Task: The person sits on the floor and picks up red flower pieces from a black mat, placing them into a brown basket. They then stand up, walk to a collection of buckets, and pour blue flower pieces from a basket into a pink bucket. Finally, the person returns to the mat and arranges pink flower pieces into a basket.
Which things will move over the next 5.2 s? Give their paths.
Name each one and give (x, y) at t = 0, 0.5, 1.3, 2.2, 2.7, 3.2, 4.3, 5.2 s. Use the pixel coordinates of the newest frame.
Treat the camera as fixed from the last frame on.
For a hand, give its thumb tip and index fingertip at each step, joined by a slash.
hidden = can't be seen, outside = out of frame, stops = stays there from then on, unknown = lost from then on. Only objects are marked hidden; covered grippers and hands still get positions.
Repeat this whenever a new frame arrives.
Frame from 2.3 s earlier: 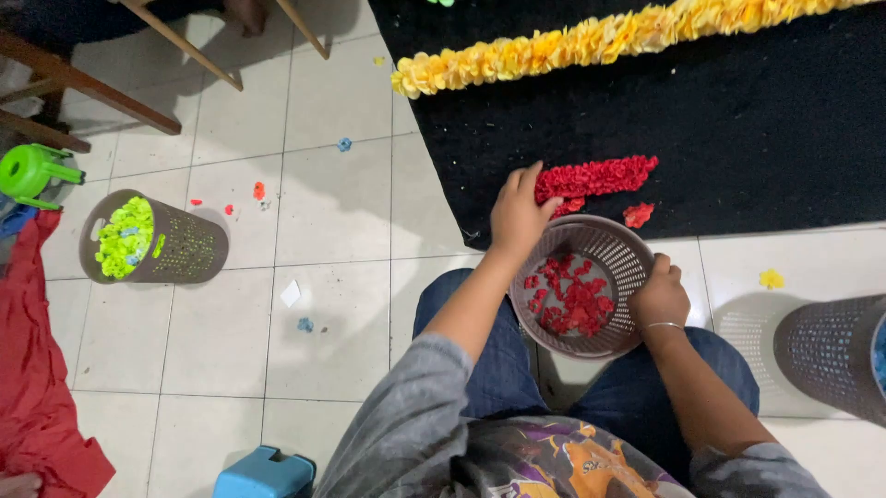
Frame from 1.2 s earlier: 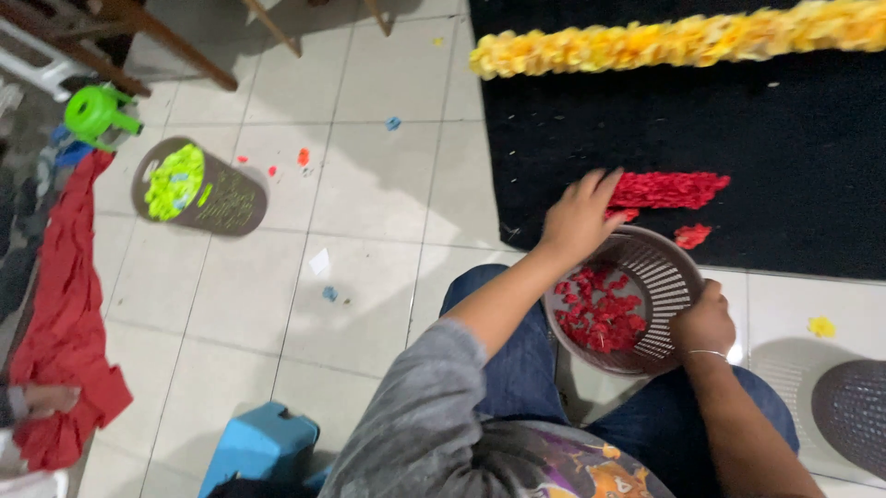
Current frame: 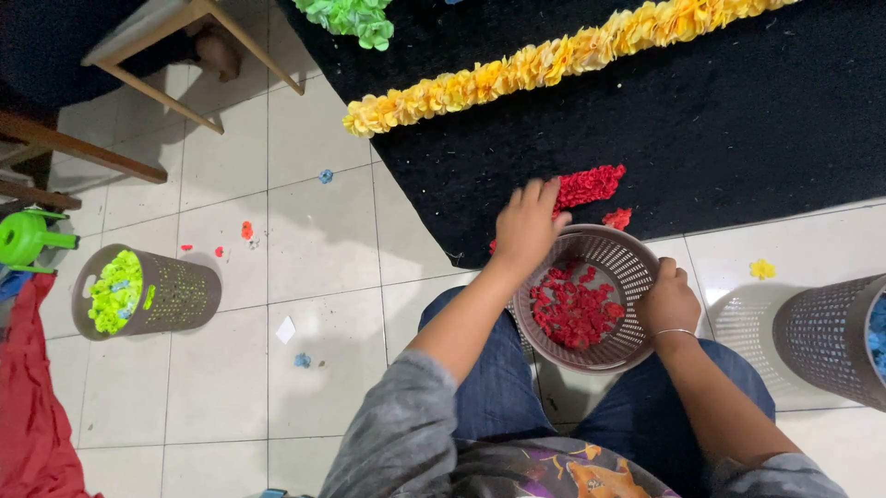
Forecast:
brown perforated plastic basket: (587, 297) (582, 295) (586, 293) (578, 282) (581, 289) (582, 291) (604, 304) (598, 310)
bunch of red flower pieces: (581, 188) (581, 188) (535, 208) (553, 203) (514, 208) (537, 212) (499, 236) (583, 316)
left hand: (567, 227)/(556, 190) (575, 234)/(568, 214) (609, 167)/(608, 163) (581, 211)/(591, 219) (570, 181)/(574, 180) (529, 226)/(530, 201) (541, 212)/(549, 208) (524, 225)/(523, 227)
right hand: (651, 298)/(663, 267) (650, 296)/(657, 268) (648, 290)/(656, 260) (635, 279)/(644, 258) (648, 286)/(653, 260) (652, 289)/(660, 263) (675, 306)/(682, 286) (665, 309)/(677, 286)

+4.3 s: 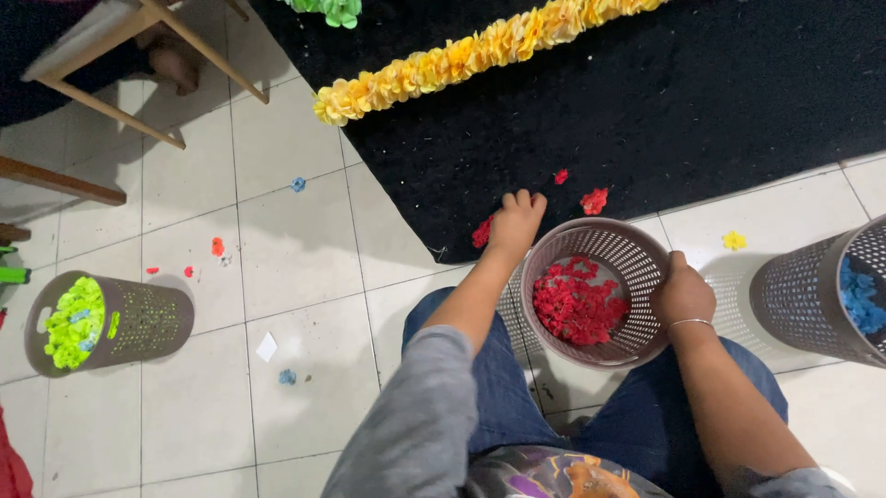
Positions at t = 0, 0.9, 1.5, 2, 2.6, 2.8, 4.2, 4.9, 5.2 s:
brown perforated plastic basket: (595, 292) (590, 299) (590, 296) (594, 293) (618, 298) (623, 305) outside outside outside
bunch of red flower pieces: (486, 232) (575, 306) (575, 306) (581, 300) (609, 301) (617, 309) outside outside outside
left hand: (526, 205)/(533, 201) (509, 220)/(508, 222) (498, 245)/(501, 230) (578, 290)/(556, 242) (606, 231)/(607, 220) (586, 191)/(583, 190) outside outside/(885, 20) outside
right hand: (664, 287)/(668, 267) (655, 291)/(663, 267) (650, 294)/(662, 267) (653, 295)/(666, 274) (684, 314)/(698, 297) (702, 324)/(710, 308) unknown

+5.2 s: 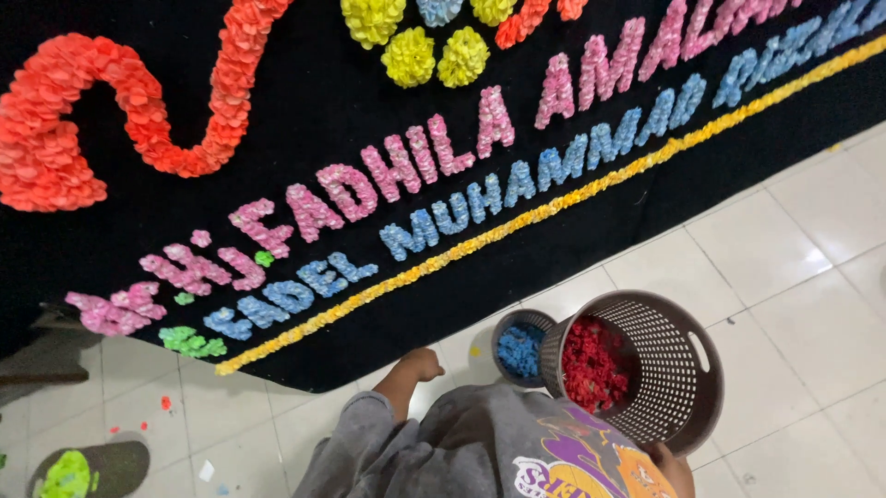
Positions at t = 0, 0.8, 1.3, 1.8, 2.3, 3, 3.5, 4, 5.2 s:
brown perforated plastic basket: (634, 371) (743, 288) (762, 221) (840, 222) outside outside outside outside outside
bunch of red flower pieces: (595, 364) (710, 288) (724, 227) (795, 225) (879, 223) outside outside outside outside
left hand: (449, 369)/(436, 365) (532, 377)/(517, 383) (563, 261)/(554, 270) (564, 277)/(546, 285) (690, 290)/(672, 295) (744, 242)/(726, 248) (776, 163)/(763, 169) (854, 100)/(832, 107) outside
right hand: (630, 455)/(637, 441) (795, 349)/(789, 339) (794, 289)/(788, 277) unknown

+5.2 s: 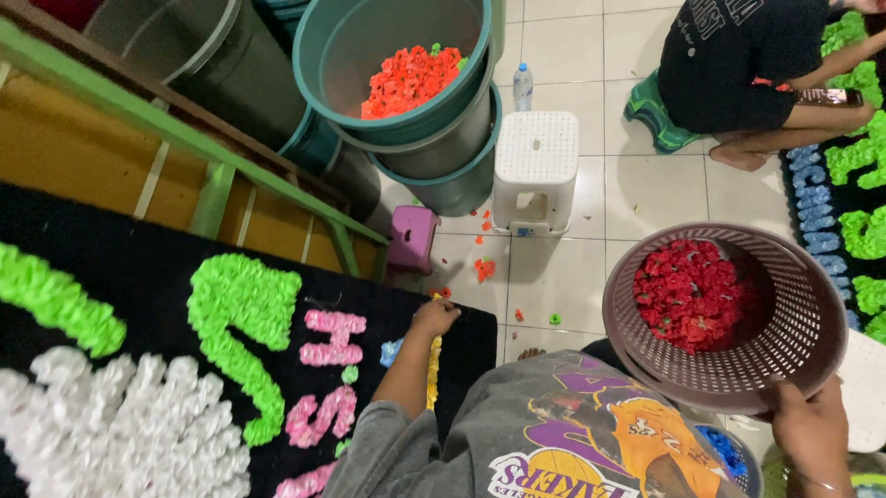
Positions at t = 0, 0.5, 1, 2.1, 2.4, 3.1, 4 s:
brown perforated plastic basket: (723, 317) (762, 127) outside outside (555, 22) (585, 191) (566, 443)
bunch of red flower pieces: (692, 295) (720, 125) outside outside (572, 63) (621, 202) (596, 438)
left hand: (464, 309)/(457, 308) (558, 259)/(553, 265) (583, 177)/(572, 189) (638, 193)/(647, 212) (755, 207)/(769, 225) (779, 215)/(780, 219) (745, 340)/(750, 335)
right hand: (778, 378)/(790, 364) (826, 169)/(833, 156) outside outside outside (569, 133)/(567, 134) (536, 385)/(528, 390)

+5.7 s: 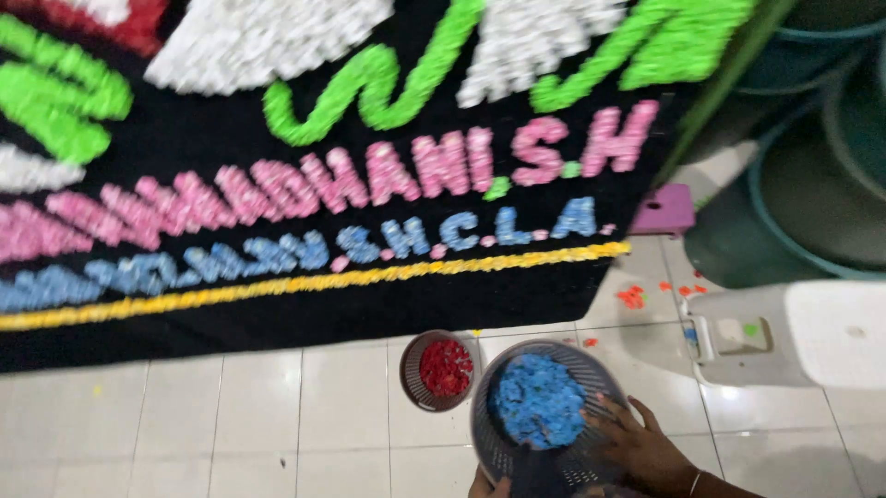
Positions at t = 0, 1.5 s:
gray-brown perforated plastic basket: (550, 422) outside
bunch of blue flower pieces: (537, 401) outside
left hand: (516, 470)/(510, 452) outside
right hand: (613, 472)/(587, 455) outside

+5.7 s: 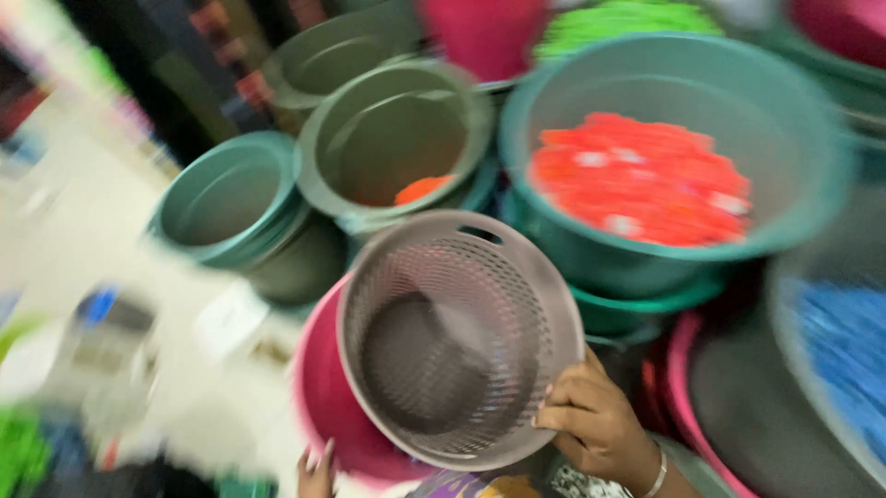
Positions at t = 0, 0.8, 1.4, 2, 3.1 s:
gray-brown perforated plastic basket: (458, 339) outside (86, 419) (121, 376) (96, 332)
left hand: (333, 440)/(308, 444) outside (84, 493)/(96, 474) (105, 420)/(113, 420) (86, 360)/(92, 360)
right hand: (542, 424)/(537, 425) outside (89, 459)/(96, 450) (114, 365)/(124, 368) (213, 299)/(217, 305)

